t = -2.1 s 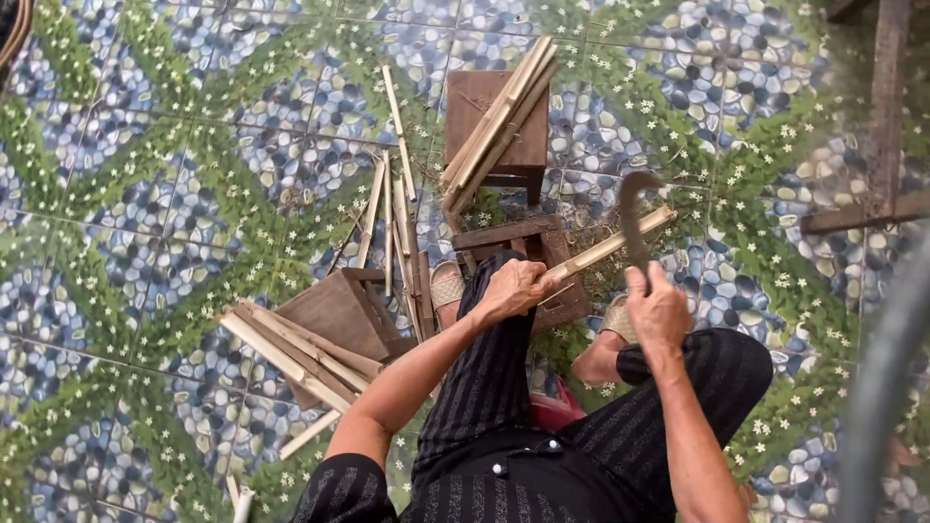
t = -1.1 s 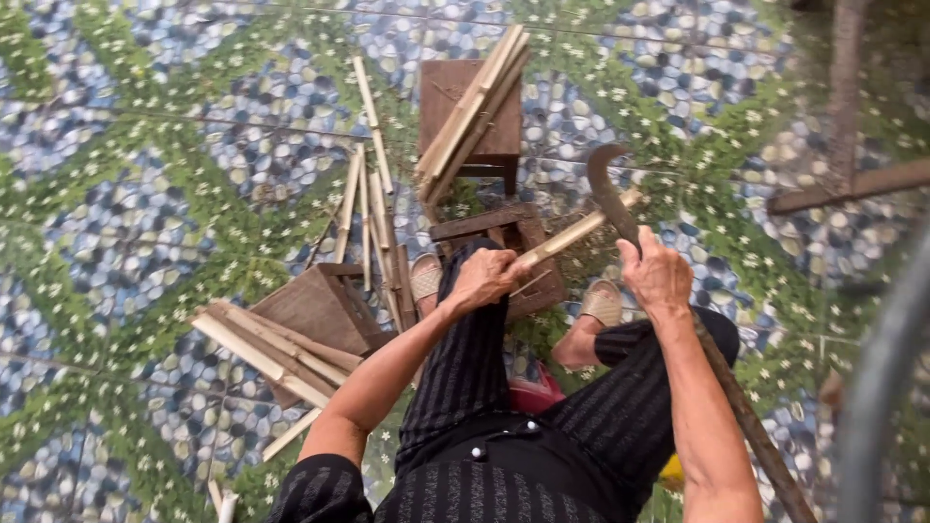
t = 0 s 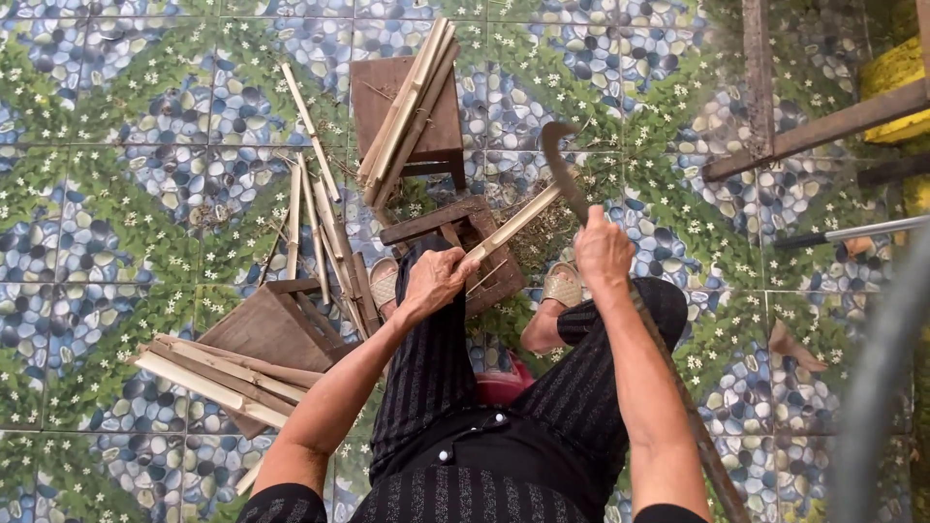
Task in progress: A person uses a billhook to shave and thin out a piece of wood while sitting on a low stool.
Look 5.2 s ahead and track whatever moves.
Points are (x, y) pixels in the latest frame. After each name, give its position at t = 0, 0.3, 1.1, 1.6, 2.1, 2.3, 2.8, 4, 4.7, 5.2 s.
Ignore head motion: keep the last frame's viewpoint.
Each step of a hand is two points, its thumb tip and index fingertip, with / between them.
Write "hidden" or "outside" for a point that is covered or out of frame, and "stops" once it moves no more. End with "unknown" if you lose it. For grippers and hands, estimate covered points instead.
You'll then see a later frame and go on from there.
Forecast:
long-handled billhook: (581, 209) (531, 250) (529, 248) (622, 190) (569, 211) (622, 180) (610, 187) (612, 186) (662, 179) (572, 215)
split bamboo strip: (509, 230) (512, 223) (499, 207) (505, 217) (508, 224) (516, 224) (531, 235) (534, 241) (522, 230) (514, 224)
right hand: (580, 234)/(584, 228) (539, 267)/(540, 256) (536, 264)/(540, 262) (614, 204)/(617, 207) (577, 224)/(575, 226) (620, 192)/(619, 198) (591, 194)/(603, 194) (605, 202)/(612, 206) (642, 177)/(648, 202) (580, 233)/(583, 229)

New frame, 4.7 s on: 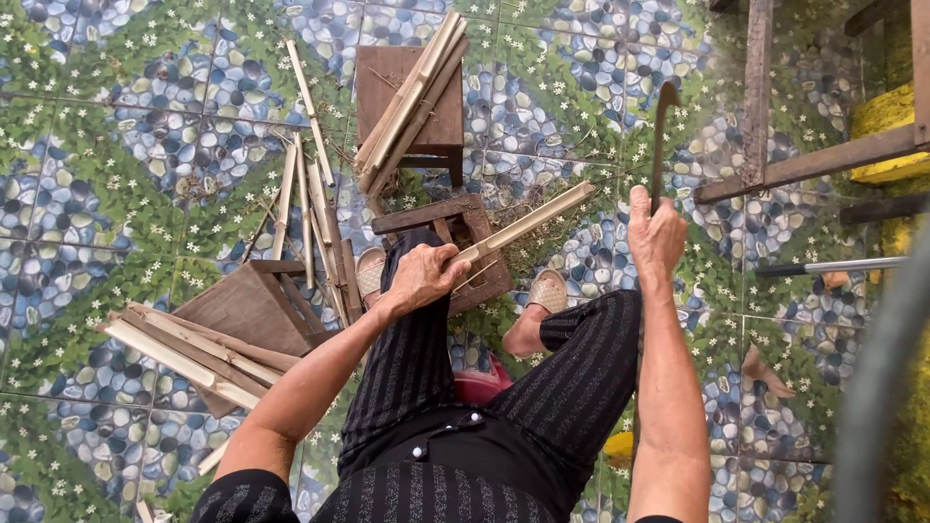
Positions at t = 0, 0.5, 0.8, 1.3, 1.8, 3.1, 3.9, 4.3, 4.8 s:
long-handled billhook: (655, 195) (564, 222) (616, 197) (541, 229) (543, 234) (597, 201) (594, 199) (529, 241) (594, 202)
split bamboo strip: (513, 231) (506, 224) (502, 220) (501, 224) (494, 219) (492, 215) (489, 210) stops
left hand: (466, 265)/(451, 271) (462, 262)/(449, 265) (464, 258)/(450, 262) (471, 262)/(455, 262) (473, 253)/(458, 260) (463, 261)/(450, 263) (463, 253)/(449, 243) (468, 245)/(464, 253) (468, 246)/(460, 264)
right hand: (636, 191)/(640, 216) (570, 240)/(574, 237) (615, 215)/(619, 215) (557, 242)/(554, 244) (555, 245)/(555, 247) (597, 221)/(600, 222) (591, 221)/(599, 221) (540, 248)/(541, 245) (589, 220)/(597, 222)

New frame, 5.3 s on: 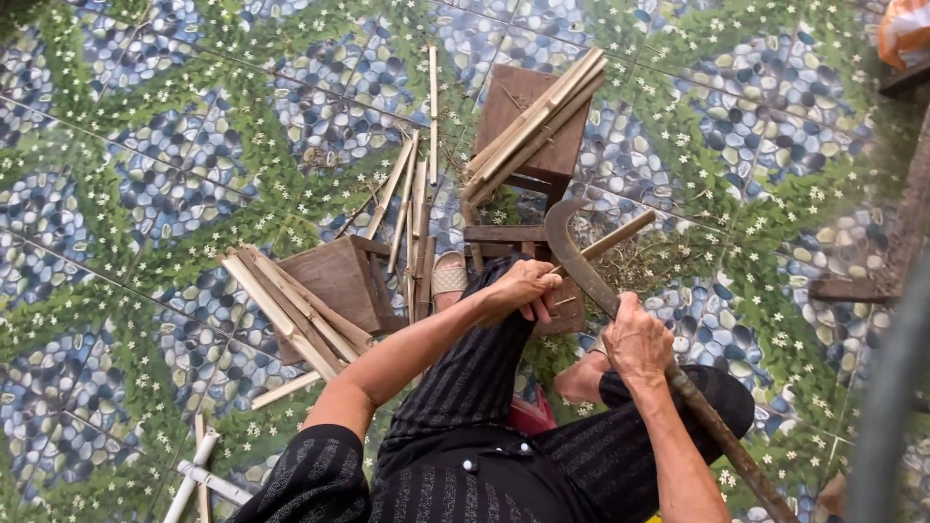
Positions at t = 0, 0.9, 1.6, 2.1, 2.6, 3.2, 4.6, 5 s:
long-handled billhook: (606, 299) (600, 290) (654, 279) (698, 273) (580, 300) (645, 282) (672, 274) (597, 290)
split bamboo strip: (584, 256) (609, 252) (595, 251) (598, 256) (592, 246) (591, 255) (604, 271) (600, 265)
left hand: (561, 281)/(558, 293) (561, 277)/(558, 297) (556, 272)/(553, 298) (547, 275)/(542, 296) (548, 273)/(546, 294) (550, 269)/(543, 291) (550, 284)/(540, 302) (547, 281)/(538, 299)
right hand: (617, 317)/(625, 309) (595, 301)/(614, 305) (652, 286)/(656, 301) (693, 276)/(689, 299) (576, 312)/(596, 305) (637, 291)/(640, 299) (671, 280)/(667, 301) (596, 300)/(607, 309)

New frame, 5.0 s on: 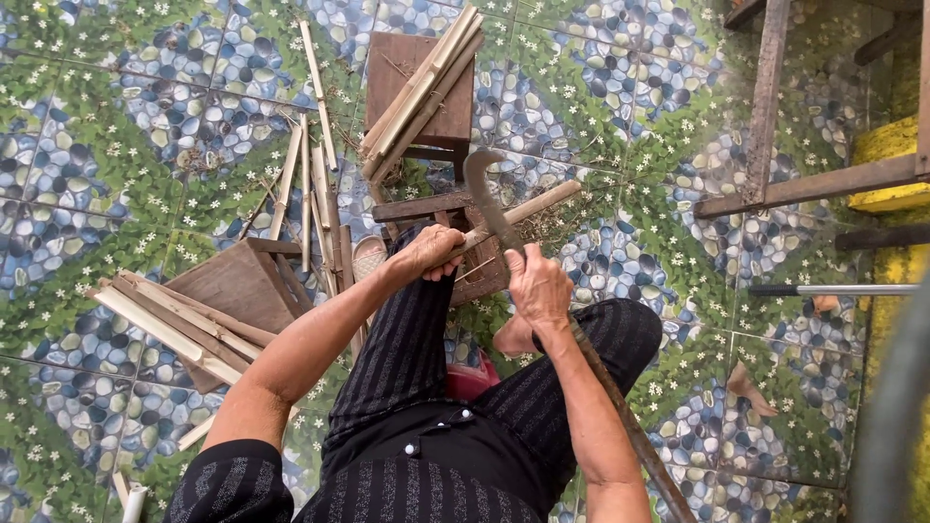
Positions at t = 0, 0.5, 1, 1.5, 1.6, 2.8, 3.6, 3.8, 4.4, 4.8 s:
long-handled billhook: (510, 244) (576, 215) (570, 211) (497, 253) (512, 239) (549, 230) (511, 245) (506, 244) (566, 217) (571, 215)
left hand: (462, 244)/(457, 265) (463, 239)/(458, 261) (459, 238)/(453, 260) (460, 233)/(455, 255) (457, 235)/(452, 256) (480, 252)/(461, 270) (472, 247)/(462, 264) stops
right hand: (510, 253)/(523, 260) (572, 227)/(572, 245) (568, 220)/(569, 241) (495, 265)/(511, 264) (508, 252)/(522, 258) (544, 241)/(549, 254) (510, 256)/(521, 263) (505, 255)/(516, 258) (557, 230)/(561, 247) (569, 225)/(569, 242)

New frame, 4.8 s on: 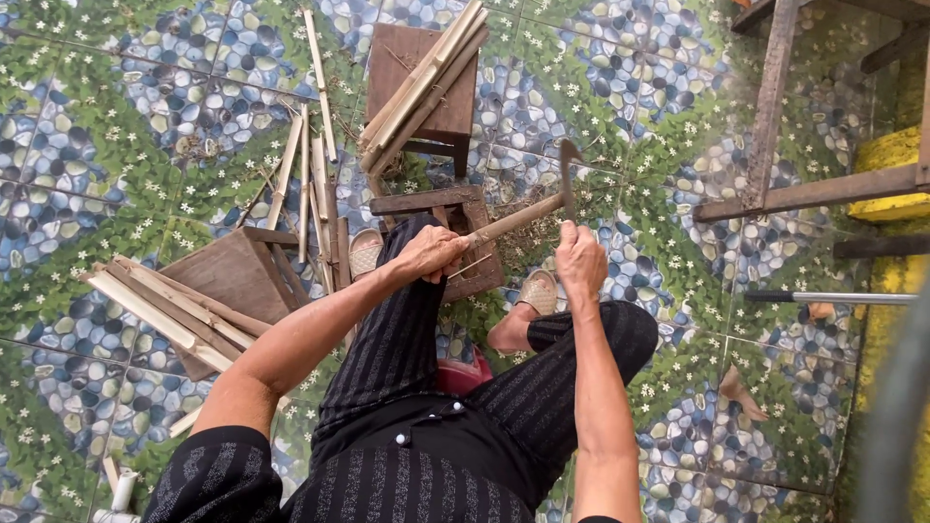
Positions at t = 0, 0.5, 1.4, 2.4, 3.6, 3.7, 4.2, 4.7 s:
long-handled billhook: (568, 215) (509, 242) (526, 229) (590, 234) (528, 238) (544, 233) (552, 231) (535, 240)
split bamboo strip: (501, 227) (498, 204) (489, 208) (494, 202) (484, 230) (488, 230) (484, 229) (484, 213)
left hand: (467, 244)/(456, 264) (463, 229)/(459, 253) (456, 229)/(452, 251) (460, 230)/(454, 253) (444, 261)/(441, 278) (450, 260)/(444, 279) (449, 252)/(449, 270) (456, 244)/(457, 260)
right hand: (566, 224)/(565, 242) (505, 257)/(519, 254) (522, 240)/(529, 254) (587, 241)/(585, 247) (522, 249)/(530, 248) (536, 245)/(544, 244) (548, 240)/(548, 244) (541, 257)/(526, 254)

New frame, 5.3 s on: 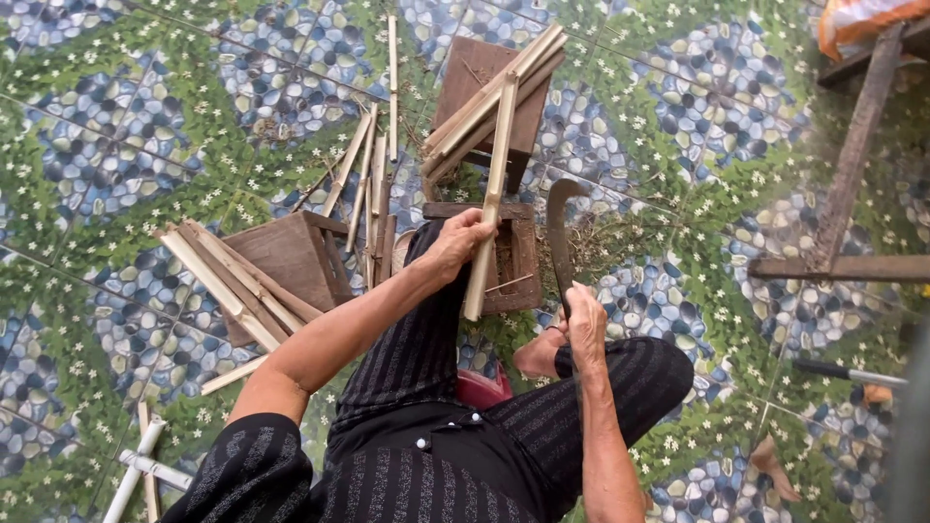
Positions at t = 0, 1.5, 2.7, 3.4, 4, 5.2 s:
long-handled billhook: (564, 282) (555, 281) (515, 313) (547, 215) (545, 191) (590, 212)
split bamboo strip: (493, 198) (557, 285) (469, 198) (445, 165) (432, 166) (483, 142)
left hand: (492, 225)/(494, 223) (518, 326)/(511, 331) (479, 247)/(470, 236) (448, 198)/(448, 202) (433, 198)/(440, 201) (457, 190)/(462, 166)
right hand: (570, 290)/(559, 294) (554, 280)/(547, 279) (506, 349)/(528, 311) (537, 275)/(531, 267) (541, 234)/(529, 235) (576, 265)/(572, 262)

